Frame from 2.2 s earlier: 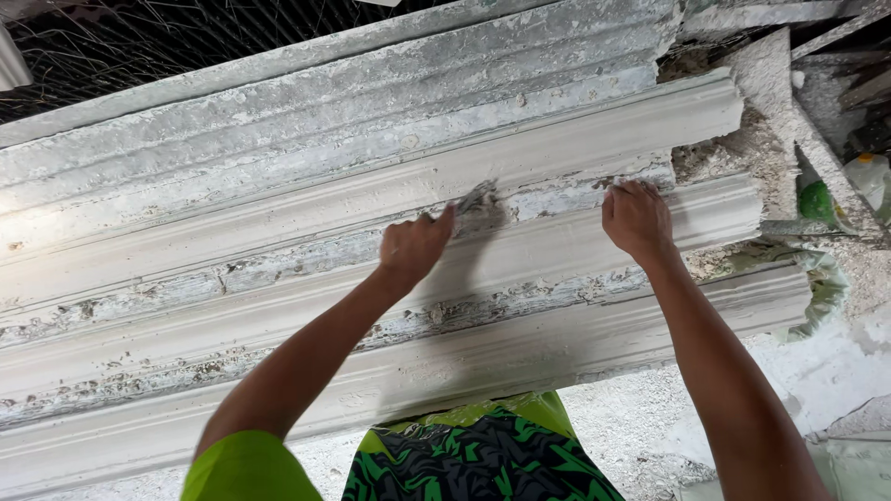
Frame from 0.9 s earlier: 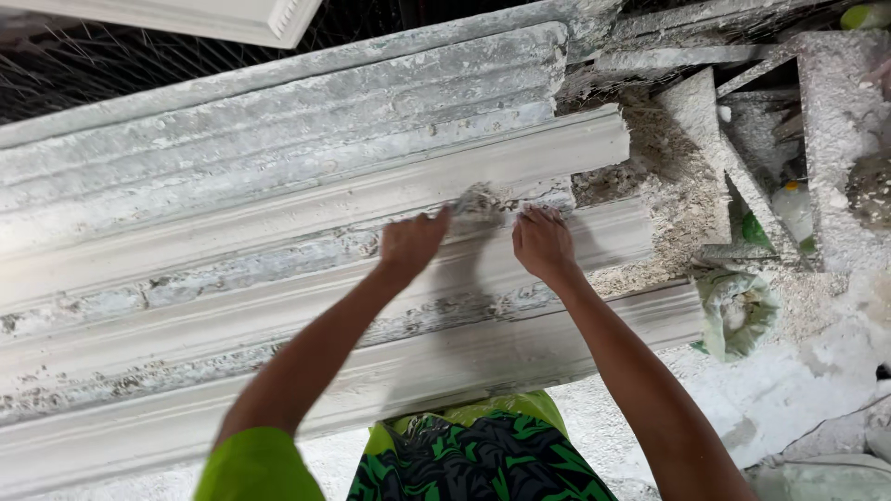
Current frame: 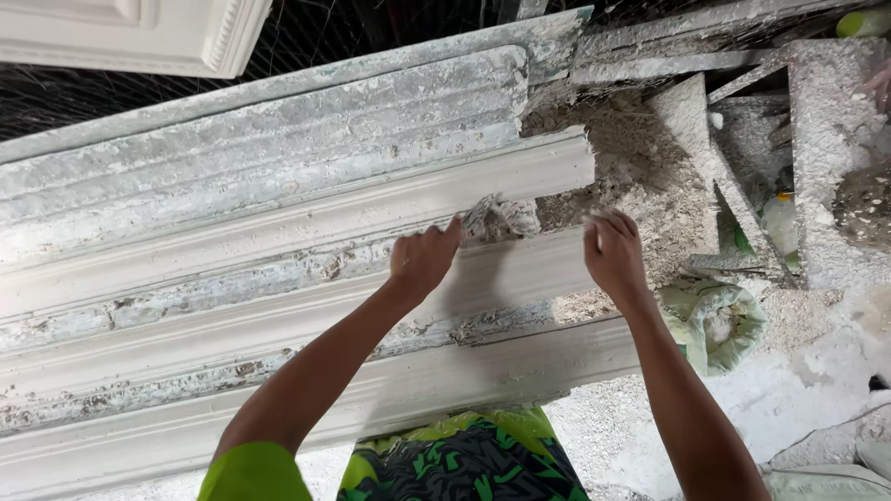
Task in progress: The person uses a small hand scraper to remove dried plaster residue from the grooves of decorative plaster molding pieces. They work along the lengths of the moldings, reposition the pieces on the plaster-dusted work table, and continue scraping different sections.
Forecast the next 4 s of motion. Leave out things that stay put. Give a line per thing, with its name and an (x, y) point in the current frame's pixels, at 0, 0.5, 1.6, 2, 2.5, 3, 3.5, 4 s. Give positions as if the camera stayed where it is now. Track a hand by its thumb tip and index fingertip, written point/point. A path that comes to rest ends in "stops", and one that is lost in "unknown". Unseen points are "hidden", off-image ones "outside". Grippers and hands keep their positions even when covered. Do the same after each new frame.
small metal scraper with purple handle: (466, 223) (524, 210) (556, 208) (543, 212) (534, 210) (525, 219) (506, 225) (525, 220)
left hand: (464, 236)/(467, 210) (507, 238)/(512, 206) (554, 218)/(550, 203) (526, 231)/(546, 214) (506, 229)/(528, 212) (502, 235)/(525, 222) (464, 244)/(495, 225) (516, 226)/(528, 226)
right hand: (589, 222)/(585, 217) (603, 244)/(599, 237) (605, 276)/(599, 265) (602, 289)/(596, 278) (601, 290)/(587, 288) (614, 295)/(585, 290) (606, 296)/(593, 301) (622, 302)/(634, 296)

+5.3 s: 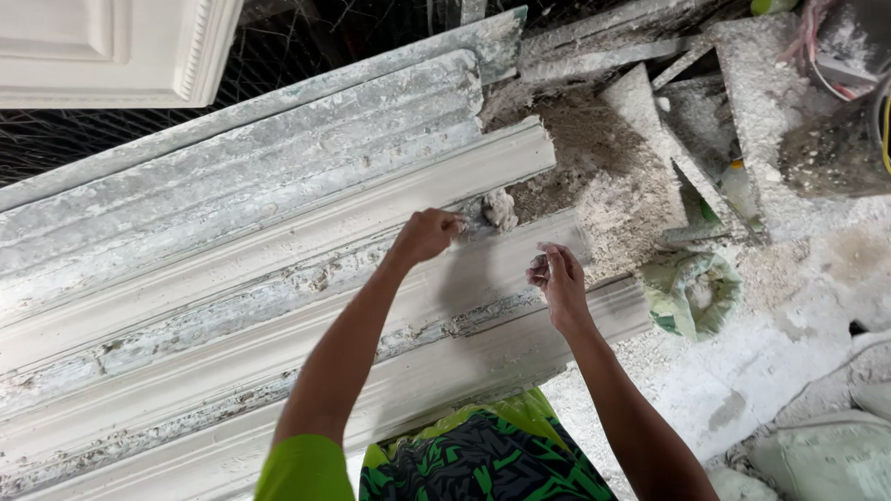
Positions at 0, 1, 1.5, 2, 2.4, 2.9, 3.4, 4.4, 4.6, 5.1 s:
small metal scraper with purple handle: (461, 224) (516, 196) (495, 212) (439, 229) (429, 329) (406, 390) outside outside outside outside
left hand: (459, 226)/(464, 225) (508, 215)/(518, 192) (477, 230)/(491, 221) (424, 262)/(428, 233) (438, 359)/(434, 336) (404, 413)/(416, 400) outside outside outside outside
right hand: (552, 248)/(539, 249) (575, 270)/(565, 264) (568, 268)/(558, 264) (569, 260)/(545, 251) (515, 262)/(467, 246) (420, 342)/(414, 270) outside/(217, 463) outside outside outside

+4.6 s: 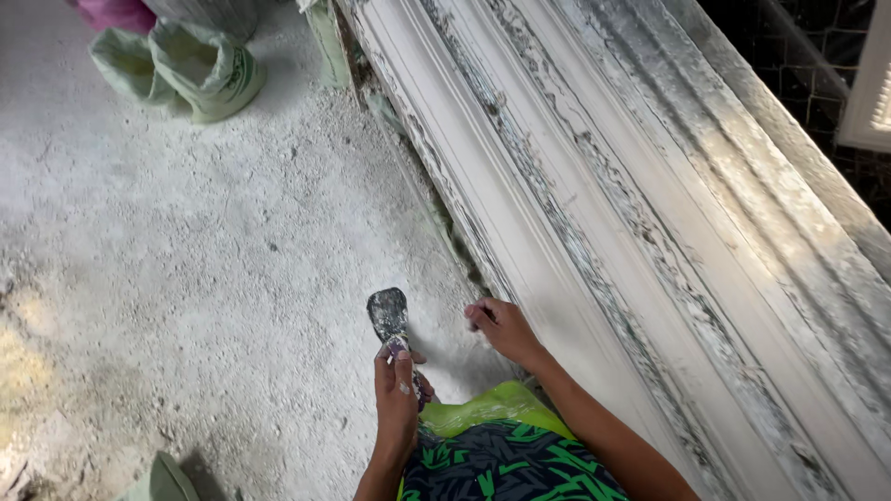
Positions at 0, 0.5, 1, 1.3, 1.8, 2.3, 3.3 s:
small metal scraper with purple handle: (394, 338) (362, 177) (441, 131) (500, 104) (538, 105) (488, 42) (483, 61)
left hand: (402, 348)/(407, 343) (363, 188)/(364, 187) (435, 140)/(435, 144) (473, 97)/(484, 71) (515, 110)/(516, 108) (468, 48)/(467, 47) (484, 67)/(493, 68)
right hand: (465, 309)/(471, 319) (427, 214)/(431, 204) (439, 157)/(452, 133) (500, 119)/(508, 101) (540, 116)/(535, 101) (488, 52)/(488, 41) (486, 116)/(511, 107)

